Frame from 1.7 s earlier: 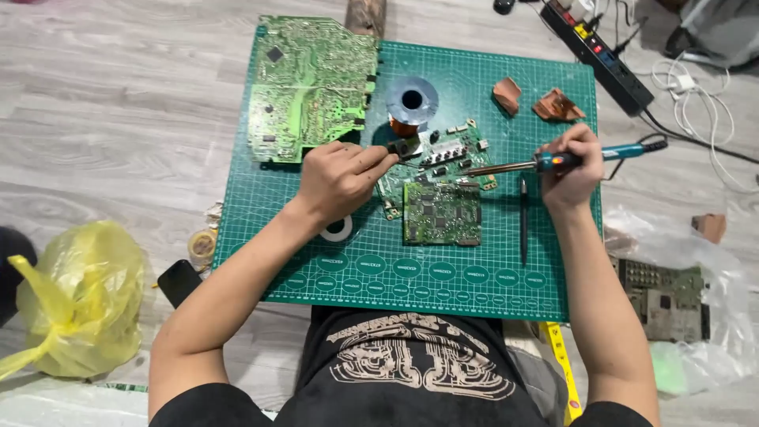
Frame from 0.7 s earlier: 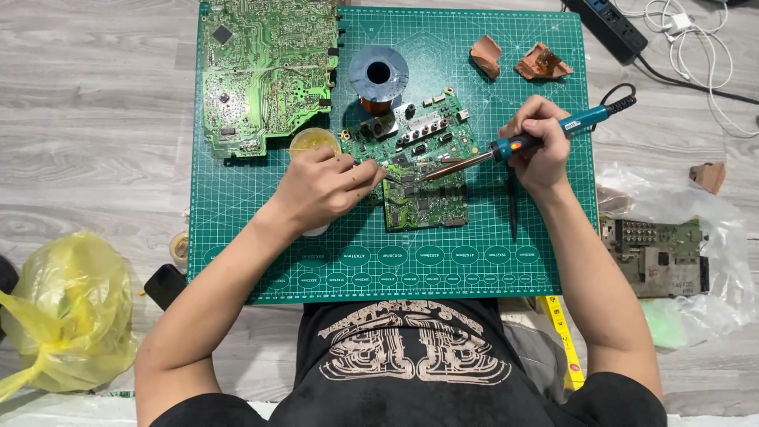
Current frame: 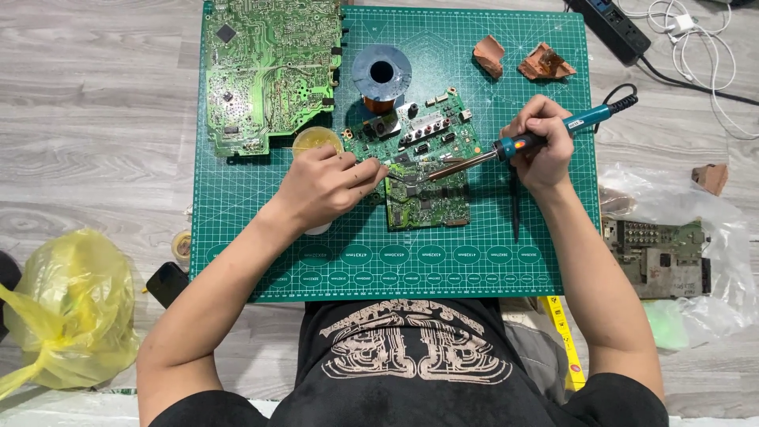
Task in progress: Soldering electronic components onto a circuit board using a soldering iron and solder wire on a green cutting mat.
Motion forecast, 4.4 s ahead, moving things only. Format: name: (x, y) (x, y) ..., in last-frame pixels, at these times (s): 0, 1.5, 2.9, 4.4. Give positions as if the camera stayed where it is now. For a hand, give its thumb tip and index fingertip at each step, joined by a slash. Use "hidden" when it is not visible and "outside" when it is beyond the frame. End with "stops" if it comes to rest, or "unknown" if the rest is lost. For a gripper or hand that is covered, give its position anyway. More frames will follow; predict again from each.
left hand: (379, 163)/(372, 172) (371, 155)/(370, 168) (373, 173)/(386, 162) (390, 183)/(396, 177)
right hand: (530, 121)/(525, 131) (529, 117)/(522, 127) (546, 112)/(540, 120) (553, 111)/(547, 119)

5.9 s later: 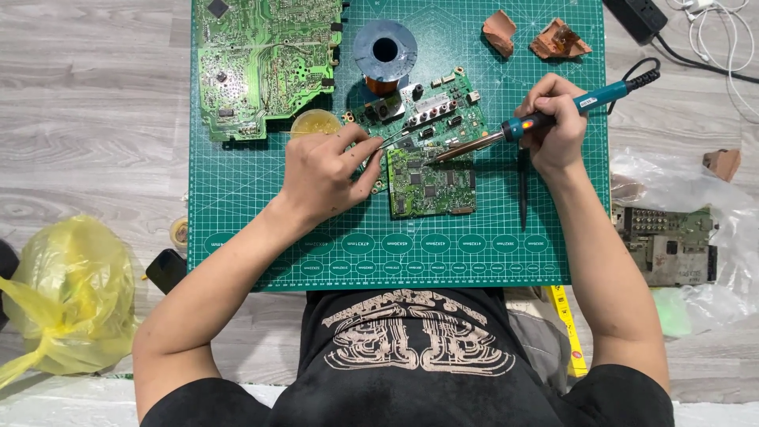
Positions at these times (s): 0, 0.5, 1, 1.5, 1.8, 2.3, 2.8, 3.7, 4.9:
teal soldering iron: (533, 123) (534, 121) (534, 120) (533, 122) (540, 118) (528, 118) (534, 114) (537, 111) (569, 89)
metal tweezers: (387, 142) (387, 142) (386, 143) (384, 147) (383, 151) (395, 171) stops
left hand: (375, 144)/(376, 142) (374, 144)/(375, 142) (375, 148)/(375, 143) (378, 150)/(377, 146) (375, 153)/(374, 149) (386, 166)/(383, 165) (386, 169)/(379, 170) stops
right hand: (544, 102)/(536, 109) (547, 99)/(537, 107) (547, 97)/(537, 104) (538, 97)/(533, 110) (550, 91)/(543, 103) (536, 92)/(529, 103) (543, 89)/(535, 102) (546, 85)/(538, 98) (594, 63)/(582, 74)

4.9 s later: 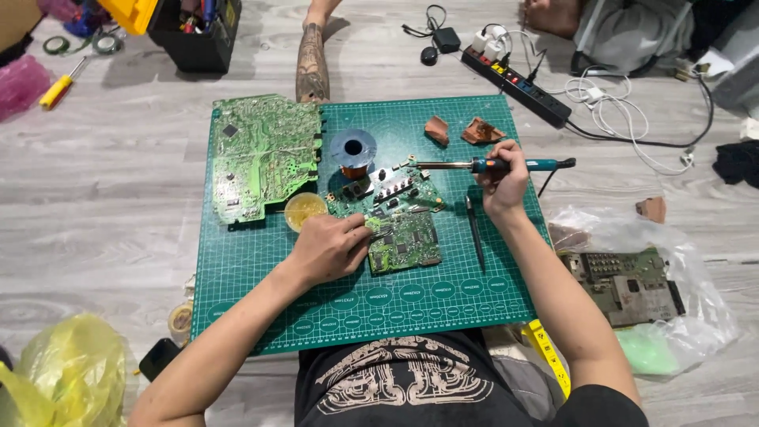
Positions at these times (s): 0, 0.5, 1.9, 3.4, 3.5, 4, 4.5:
teal soldering iron: (495, 165) (498, 163) (499, 156) (544, 142) (559, 136) (571, 132) (564, 134)
metal tweezers: (372, 235) (357, 231) (353, 214) stops
left hand: (366, 237)/(358, 241) (366, 226)/(365, 227) (356, 210)/(357, 206) stops
right hand: (505, 147)/(500, 155) (510, 145)/(504, 152) (517, 145)/(505, 146) (555, 132)/(551, 131) (569, 127)/(568, 128) (584, 123)/(578, 126) (575, 123)/(570, 123)

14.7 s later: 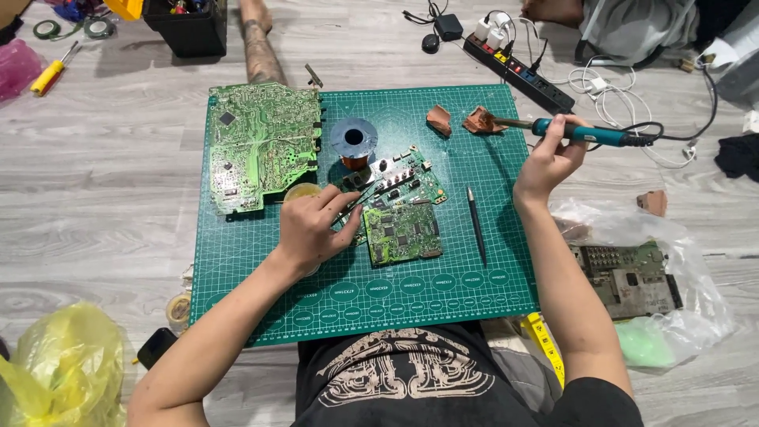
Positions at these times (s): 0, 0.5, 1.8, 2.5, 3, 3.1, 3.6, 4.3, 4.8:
teal soldering iron: (557, 129) (559, 131) (559, 129) (556, 130) (539, 126) (531, 131) (497, 149) (481, 158) (482, 156)
metal tweezers: (355, 203) (353, 207) (356, 206) (356, 207) (348, 198) (344, 194) (338, 192) stops
left hand: (358, 202)/(357, 197) (356, 204)/(356, 197) (360, 204)/(358, 200) (359, 203)/(359, 198) (349, 196)/(349, 190) (344, 193)/(344, 189) (335, 193)/(334, 192) (332, 195)/(328, 197) (334, 191)/(329, 196)
right hand: (561, 116)/(560, 119) (566, 114)/(565, 117) (563, 116)/(563, 117) (560, 116)/(559, 119) (552, 112)/(546, 121) (539, 115)/(534, 128) (501, 130)/(499, 139) (482, 141)/(480, 149) (482, 140)/(480, 149)

